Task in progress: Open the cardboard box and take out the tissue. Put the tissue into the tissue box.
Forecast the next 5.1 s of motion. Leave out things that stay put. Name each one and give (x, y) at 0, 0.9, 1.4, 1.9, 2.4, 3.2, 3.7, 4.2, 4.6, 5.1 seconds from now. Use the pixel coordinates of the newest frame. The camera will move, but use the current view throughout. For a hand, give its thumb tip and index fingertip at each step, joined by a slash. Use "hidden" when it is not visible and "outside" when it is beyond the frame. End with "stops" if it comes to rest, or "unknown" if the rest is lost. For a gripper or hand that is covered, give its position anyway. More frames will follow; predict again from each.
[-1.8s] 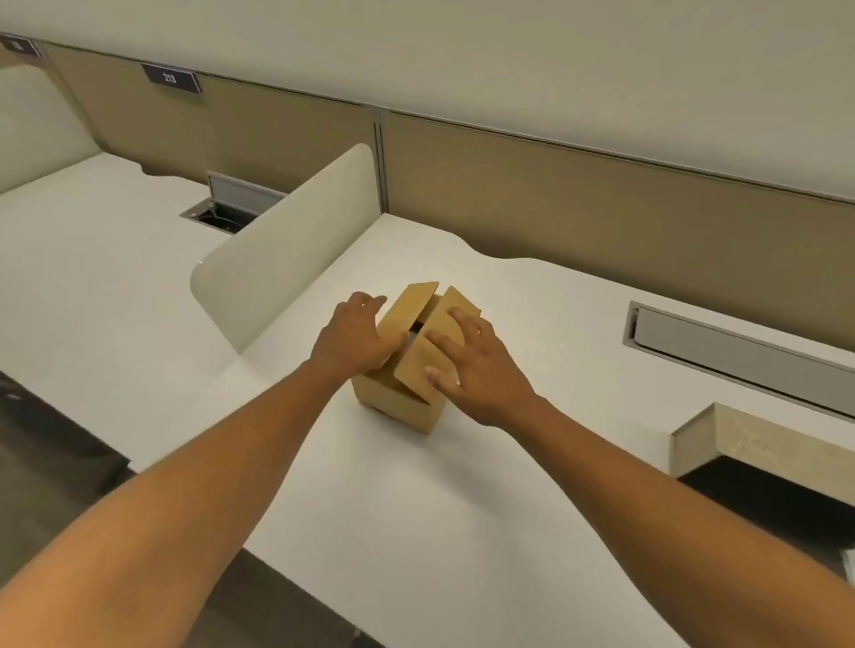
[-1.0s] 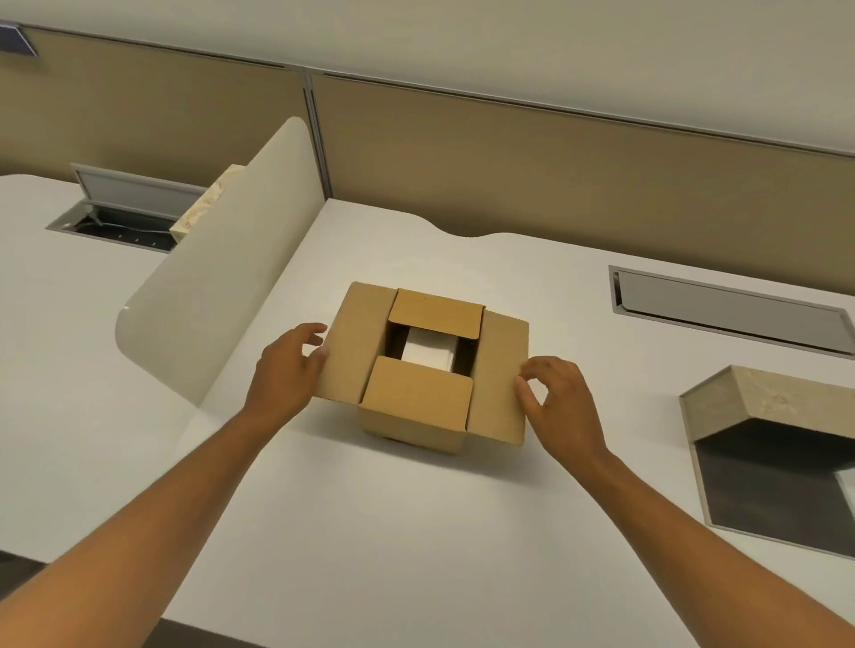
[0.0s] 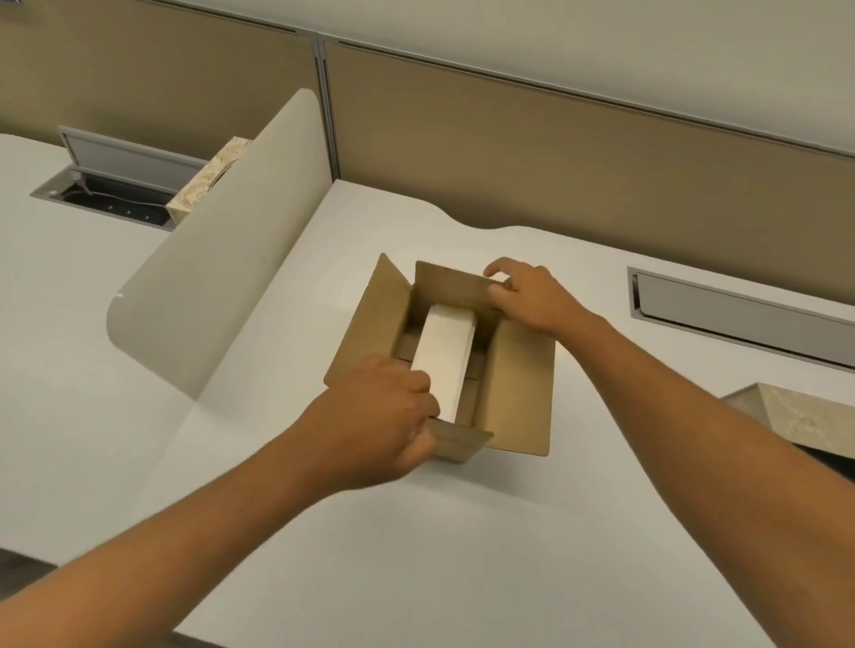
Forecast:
brown cardboard box: (444, 367) (443, 377) (445, 376) (442, 376) (443, 375) (428, 356) stops
stack of white tissues: (442, 361) (436, 368) (434, 370) (430, 367) (429, 368) (611, 311) outside outside outside outside
left hand: (423, 419)/(420, 427) (412, 472)/(405, 441) (415, 477)/(403, 436) (412, 477)/(402, 436) (413, 474)/(404, 435) (472, 356)/(463, 331) outside/(848, 424) outside outside/(790, 465) (787, 484)/(751, 478)
right hand: (489, 289)/(486, 279) (421, 346)/(472, 328) (422, 369)/(433, 371) (410, 376)/(428, 374) (405, 367)/(435, 364) (600, 275)/(584, 279) outside outside outside outside

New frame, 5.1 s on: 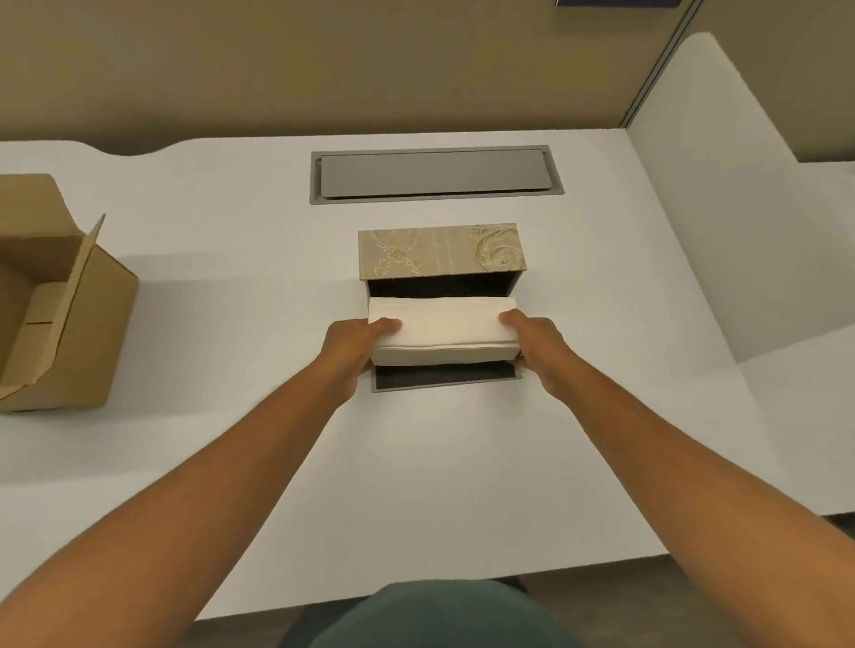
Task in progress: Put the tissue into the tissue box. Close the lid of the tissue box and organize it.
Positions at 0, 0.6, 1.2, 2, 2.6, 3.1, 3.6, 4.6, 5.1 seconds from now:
beige patterned tissue box: (441, 267) (441, 267) (441, 267) (441, 267) (440, 263) (449, 297) (451, 303) (452, 323) (451, 327)
left hand: (401, 319)/(381, 324) (391, 322)/(381, 340) (386, 319)/(371, 332) (456, 374)/(446, 340) (468, 387)/(457, 331) (468, 391)/(456, 331) (460, 395)/(453, 340) (407, 360)/(422, 321) (413, 377)/(415, 344)
right hand: (504, 312)/(508, 324) (505, 313)/(504, 324) (500, 314)/(500, 326) (527, 254)/(537, 232) (425, 271)/(432, 228) (447, 311)/(439, 257) (462, 311)/(442, 262) (488, 352)/(460, 333) (480, 364)/(465, 345)

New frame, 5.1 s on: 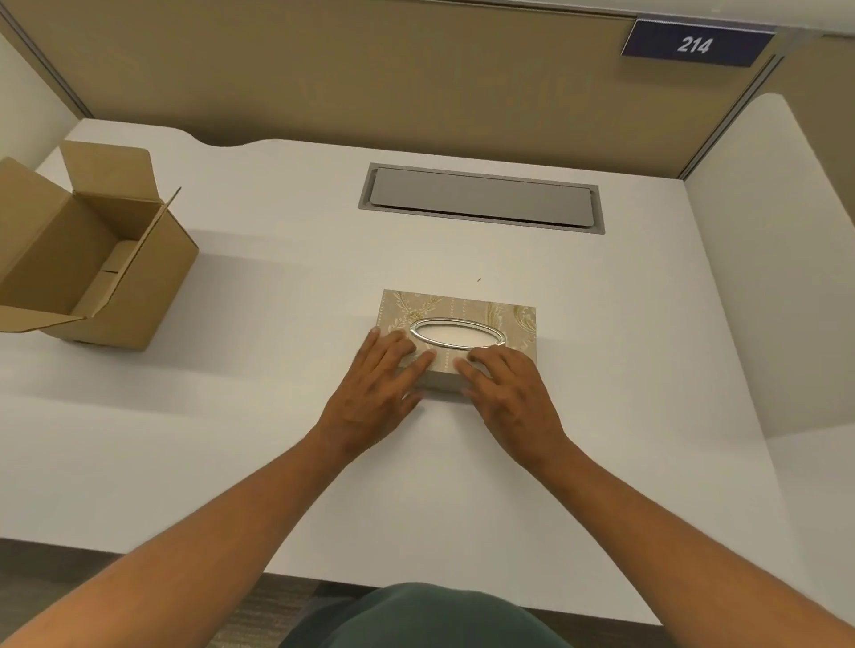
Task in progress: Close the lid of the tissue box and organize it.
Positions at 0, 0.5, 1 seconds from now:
stack of white tissues: (457, 335) (461, 319) (466, 284)
beige patterned tissue box: (457, 338) (460, 325) (465, 291)
left hand: (412, 379)/(420, 348) (387, 333)/(379, 372) (400, 295)/(395, 320)
right hand: (479, 380)/(467, 358) (525, 351)/(525, 347) (528, 312)/(528, 311)

